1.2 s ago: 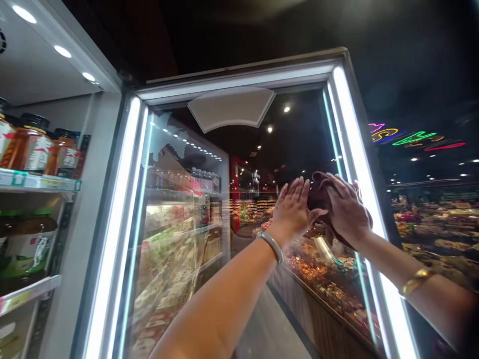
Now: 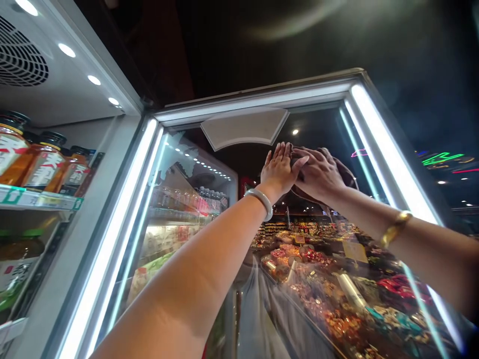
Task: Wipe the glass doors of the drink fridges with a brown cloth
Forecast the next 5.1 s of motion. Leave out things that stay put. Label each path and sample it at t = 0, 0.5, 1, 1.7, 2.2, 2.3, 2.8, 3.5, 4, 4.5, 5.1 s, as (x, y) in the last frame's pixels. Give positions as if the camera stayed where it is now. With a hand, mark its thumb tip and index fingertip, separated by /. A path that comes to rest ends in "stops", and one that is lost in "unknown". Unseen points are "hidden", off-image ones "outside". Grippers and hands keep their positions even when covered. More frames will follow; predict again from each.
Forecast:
brown cloth: (326, 176) (275, 171) (246, 159) (199, 181) (171, 194) (177, 194) (160, 194) (131, 207) (133, 218) (120, 223) (143, 228)
left hand: (303, 154)/(287, 143) (257, 158)/(251, 147) (208, 169)/(205, 157) (176, 174)/(177, 162) (150, 186)/(153, 173) (147, 190)/(150, 175) (131, 198)/(140, 185) (109, 217)/(116, 201) (98, 238)/(109, 220) (72, 247)/(86, 227) (92, 256)/(105, 234)
right hand: (294, 168)/(291, 154) (253, 168)/(250, 158) (226, 155)/(231, 148) (177, 178)/(181, 174) (151, 192)/(153, 186) (155, 191)/(160, 183) (138, 193)/(146, 186) (109, 208)/(116, 200) (109, 217)/(115, 208) (93, 224)/(103, 214) (121, 232)/(124, 219)

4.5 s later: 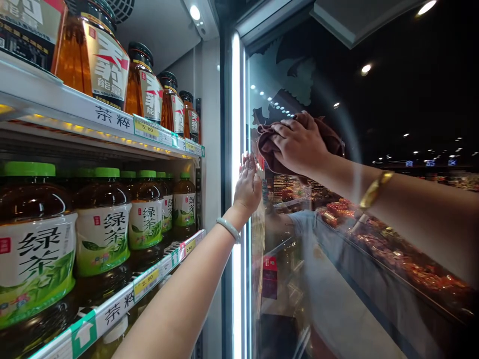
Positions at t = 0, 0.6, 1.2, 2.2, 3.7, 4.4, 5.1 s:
brown cloth: (298, 146) (340, 148) (408, 168) outside hidden hidden hidden
left hand: (254, 173)/(256, 153) (291, 180)/(292, 156) (346, 180)/(350, 151) (473, 183)/(464, 146) outside unknown
right hand: (271, 147)/(266, 139) (312, 154)/(301, 140) (372, 172)/(349, 158) outside outside unknown

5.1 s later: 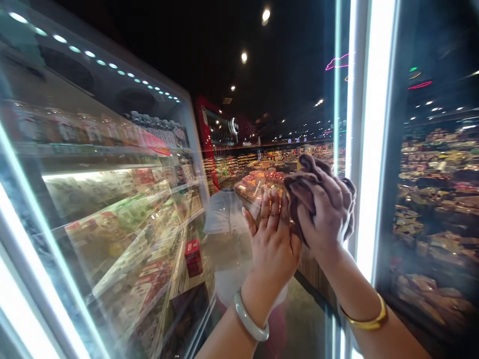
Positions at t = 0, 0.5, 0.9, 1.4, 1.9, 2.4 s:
brown cloth: (318, 199) (291, 208) (270, 216) (235, 227) (185, 228) (138, 235)
left hand: (287, 229)/(284, 197) (260, 232)/(256, 203) (220, 240)/(211, 212) (179, 250)/(174, 221) (128, 251)/(113, 227) (101, 255)/(81, 233)
right hand: (302, 202)/(305, 179) (276, 216)/(277, 196) (253, 218)/(258, 201) (223, 227)/(227, 210) (180, 226)/(177, 209) (138, 231)/(132, 218)

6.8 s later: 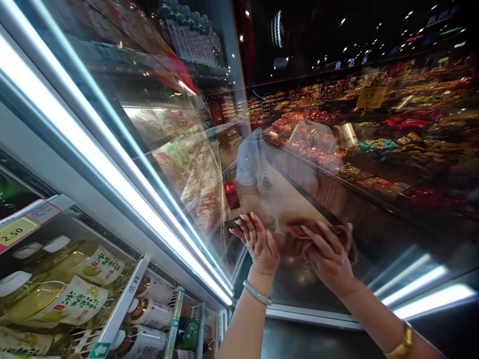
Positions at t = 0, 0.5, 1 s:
brown cloth: (316, 239) (390, 245) (457, 244)
left hand: (268, 231)/(255, 217) (340, 240)/(335, 221) (408, 243)/(416, 221)
right hand: (304, 242)/(299, 242) (373, 246)/(370, 248) (437, 244)/(440, 242)

